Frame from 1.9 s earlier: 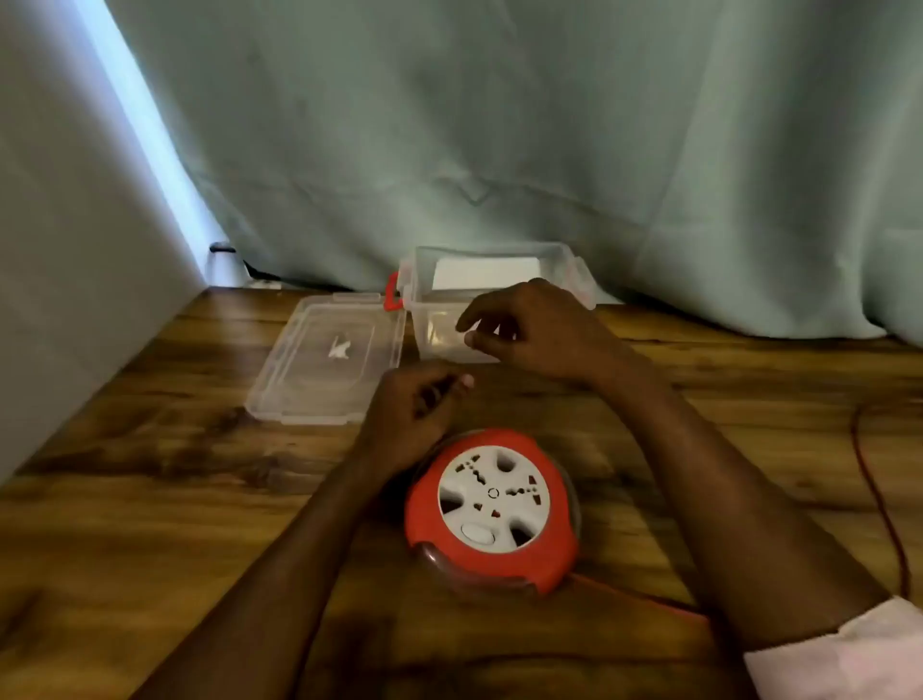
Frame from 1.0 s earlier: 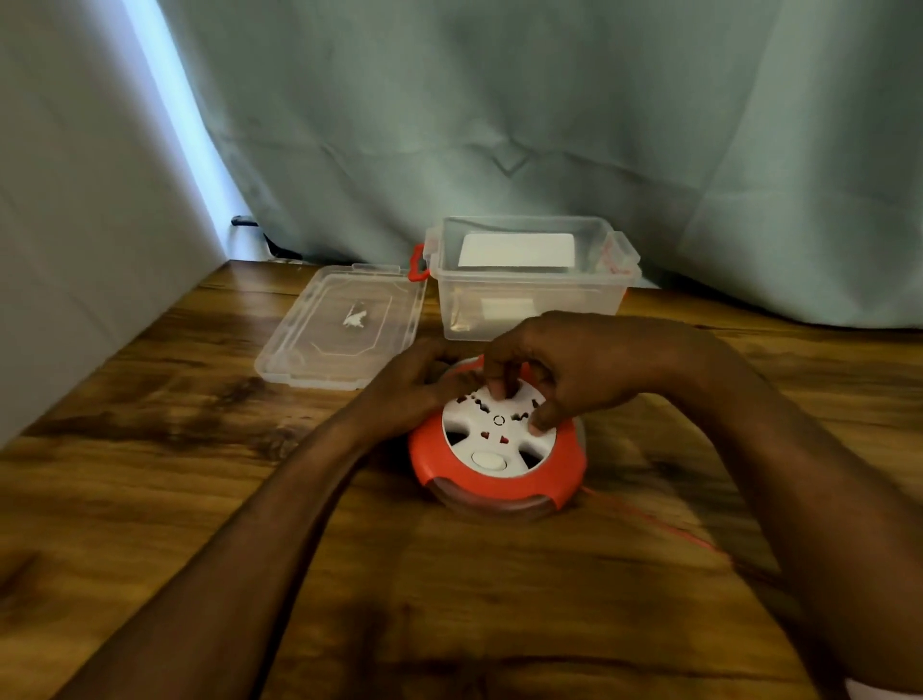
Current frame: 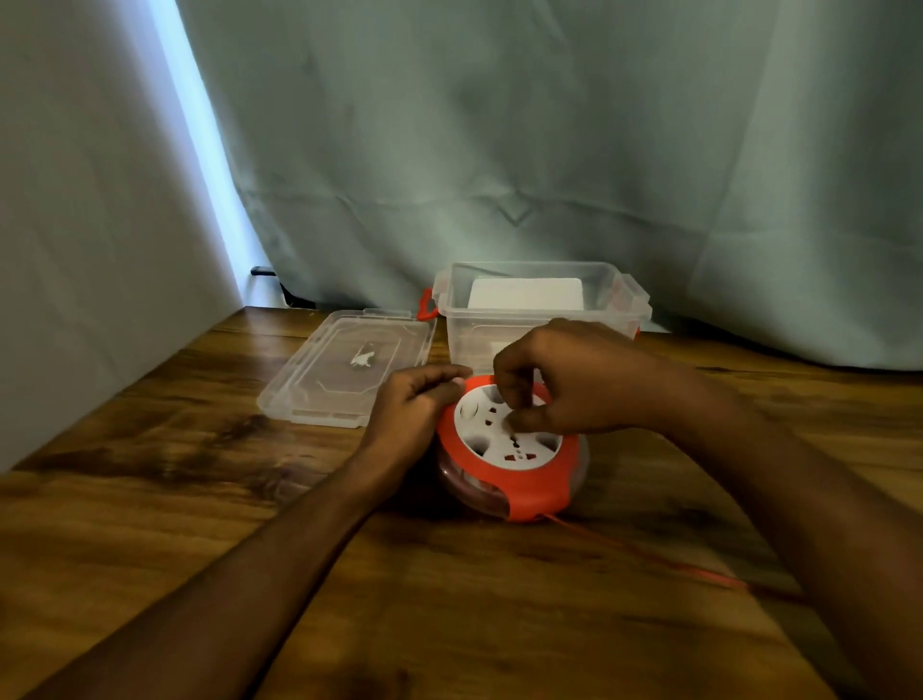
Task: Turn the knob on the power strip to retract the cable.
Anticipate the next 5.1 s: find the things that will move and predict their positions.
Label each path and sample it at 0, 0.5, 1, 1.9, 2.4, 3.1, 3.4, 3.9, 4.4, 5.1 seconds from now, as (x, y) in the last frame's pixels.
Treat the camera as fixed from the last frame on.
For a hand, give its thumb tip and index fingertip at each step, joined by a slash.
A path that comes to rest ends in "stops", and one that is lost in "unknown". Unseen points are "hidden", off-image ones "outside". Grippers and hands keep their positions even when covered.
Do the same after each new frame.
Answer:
round orange and white extension cord reel: (512, 443) (509, 445) (511, 446) (511, 451) (510, 453) stops
right hand: (500, 423)/(508, 407) (532, 444)/(486, 397) (484, 453)/(524, 430) (526, 450)/(494, 396) (496, 443)/(542, 425) (529, 436)/(473, 402) (520, 465)/(493, 408) (493, 467)/(536, 425) (526, 434)/(470, 400) (516, 471)/(514, 420)

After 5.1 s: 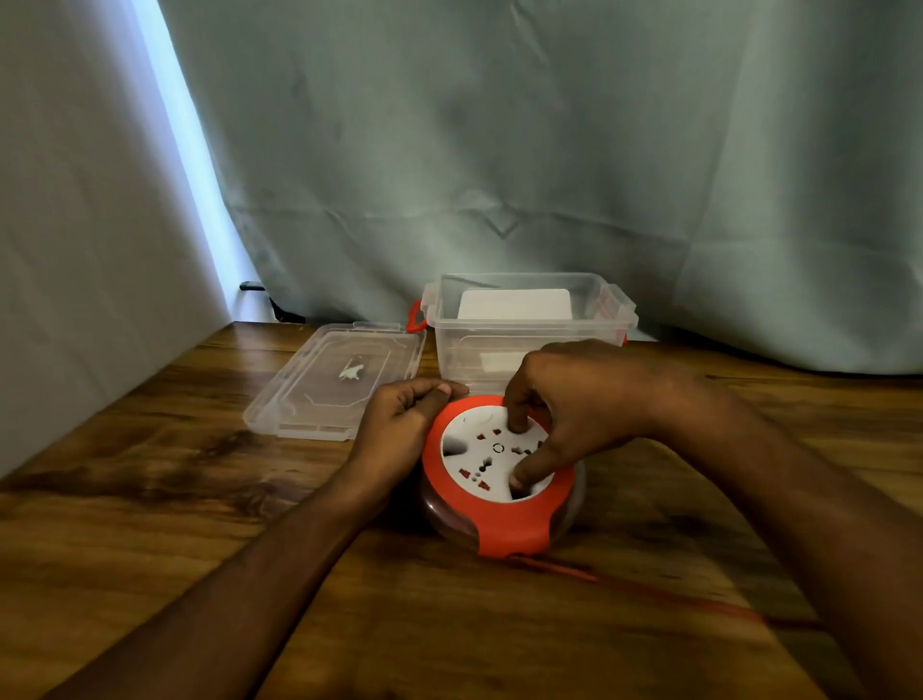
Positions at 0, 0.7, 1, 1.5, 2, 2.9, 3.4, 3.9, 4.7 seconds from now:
right hand: (506, 481)/(504, 430) (522, 448)/(461, 415) (520, 463)/(472, 412) (485, 478)/(530, 436) (523, 452)/(467, 418) (484, 483)/(524, 428) (521, 451)/(461, 415) (520, 482)/(480, 425) (524, 458)/(473, 428)

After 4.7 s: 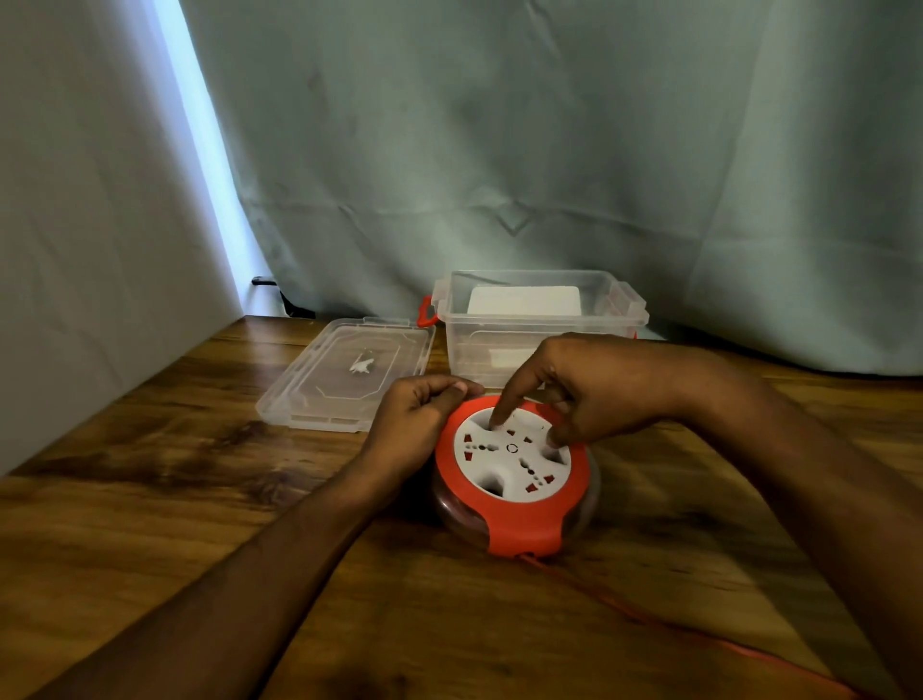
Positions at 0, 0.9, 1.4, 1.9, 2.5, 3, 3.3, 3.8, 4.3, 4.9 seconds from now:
right hand: (533, 451)/(483, 421) (499, 473)/(546, 430) (529, 447)/(478, 417) (526, 459)/(483, 412) (497, 452)/(527, 439) (531, 446)/(477, 411) (531, 445)/(471, 411) (525, 474)/(502, 420) (497, 474)/(535, 451) (534, 444)/(468, 415)

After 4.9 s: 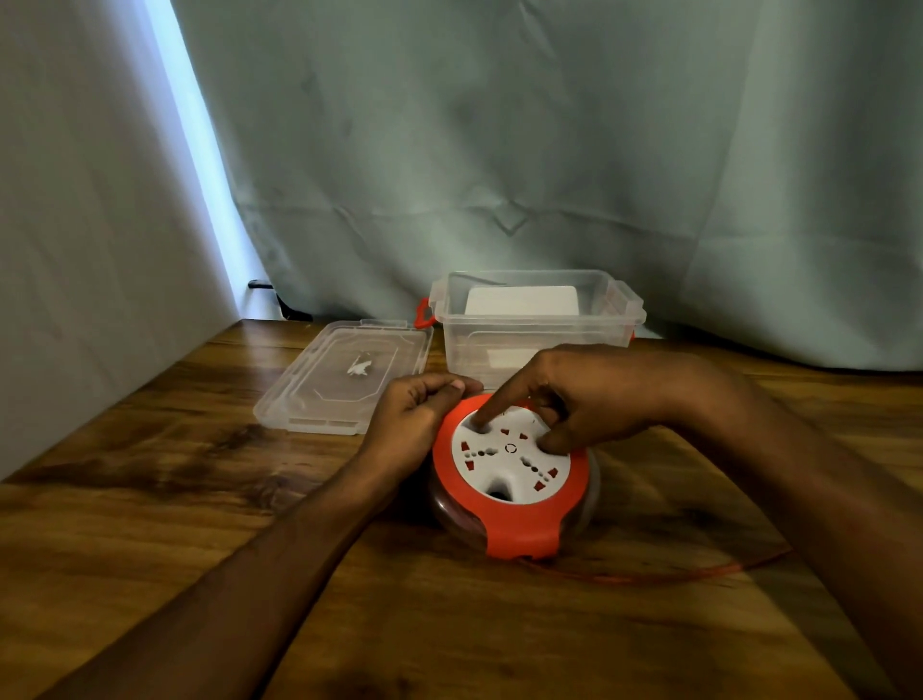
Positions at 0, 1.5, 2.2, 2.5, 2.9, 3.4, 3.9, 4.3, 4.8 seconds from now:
right hand: (534, 443)/(467, 415) (463, 462)/(524, 426) (530, 461)/(476, 411) (525, 479)/(521, 447) (499, 488)/(548, 446) (473, 467)/(522, 450) (532, 461)/(471, 398) (520, 485)/(526, 431) (475, 478)/(535, 449)

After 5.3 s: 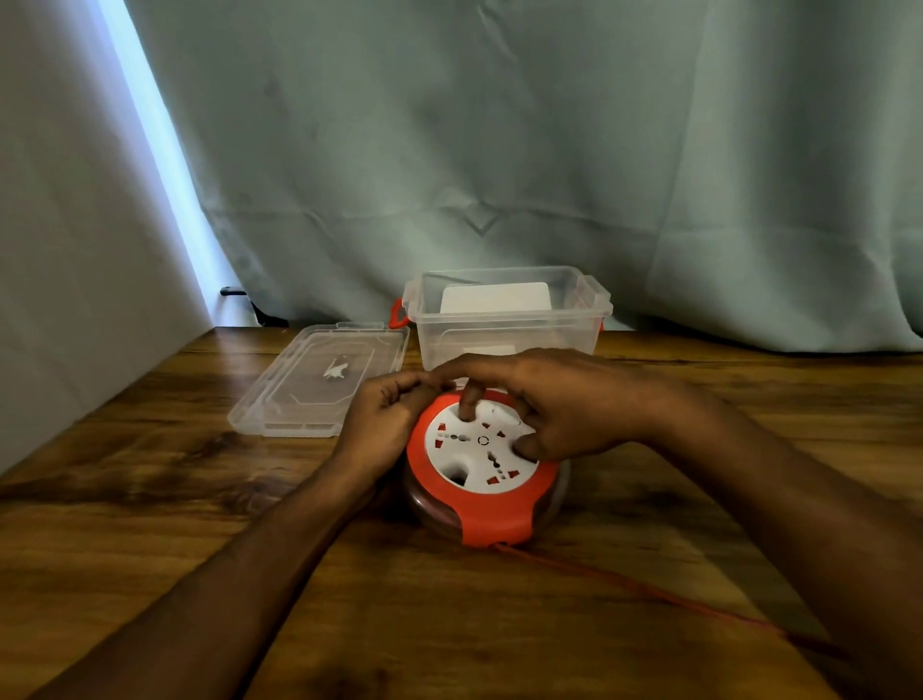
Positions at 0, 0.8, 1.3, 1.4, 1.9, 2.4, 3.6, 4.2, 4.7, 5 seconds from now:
right hand: (509, 450)/(429, 373) (471, 471)/(485, 415) (504, 440)/(451, 397) (506, 444)/(441, 386) (492, 474)/(460, 391) (457, 468)/(512, 443) (491, 484)/(511, 433) (503, 447)/(451, 388) (518, 461)/(441, 367) (497, 476)/(451, 386)

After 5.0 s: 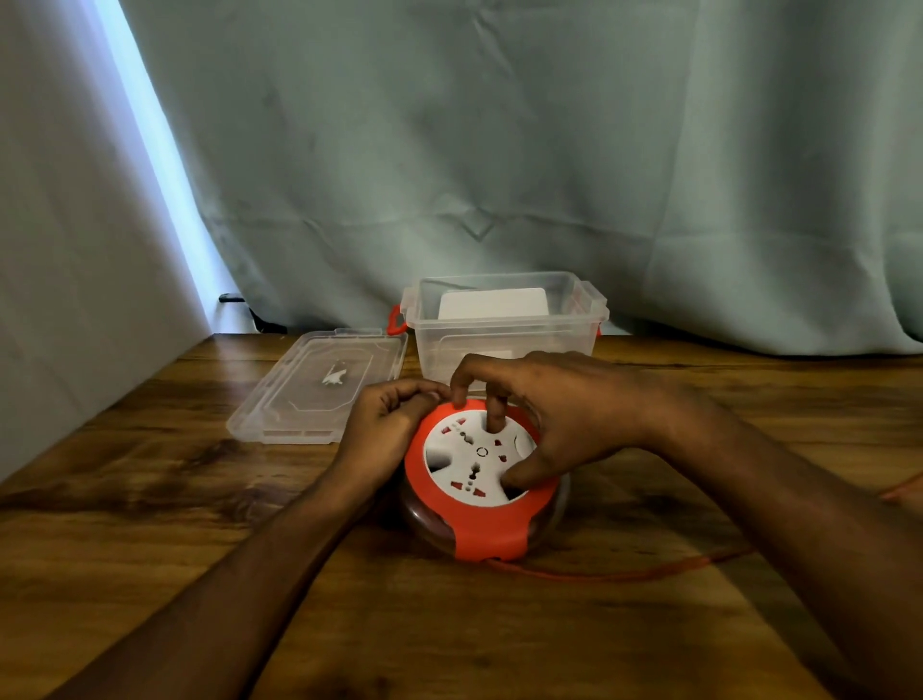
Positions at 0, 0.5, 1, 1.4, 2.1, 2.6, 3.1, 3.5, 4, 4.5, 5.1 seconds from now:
round orange and white extension cord reel: (483, 475) (507, 468) (503, 470) (489, 477) (488, 470) (494, 470) stops
left hand: (427, 391)/(451, 393) (448, 399)/(464, 392) (443, 401)/(464, 396) (442, 393)/(455, 384) (442, 398)/(459, 409) (442, 393)/(464, 411) (443, 397)/(468, 413) (443, 395)/(466, 402) (441, 394)/(456, 384) stops
right hand: (495, 481)/(449, 392) (478, 475)/(520, 439) (523, 452)/(472, 418) (510, 469)/(458, 388) (497, 479)/(477, 406) (474, 474)/(519, 436) (517, 454)/(458, 390) (525, 464)/(459, 388) (489, 482)/(513, 435) (458, 463)/(498, 456) (515, 475)/(465, 393)

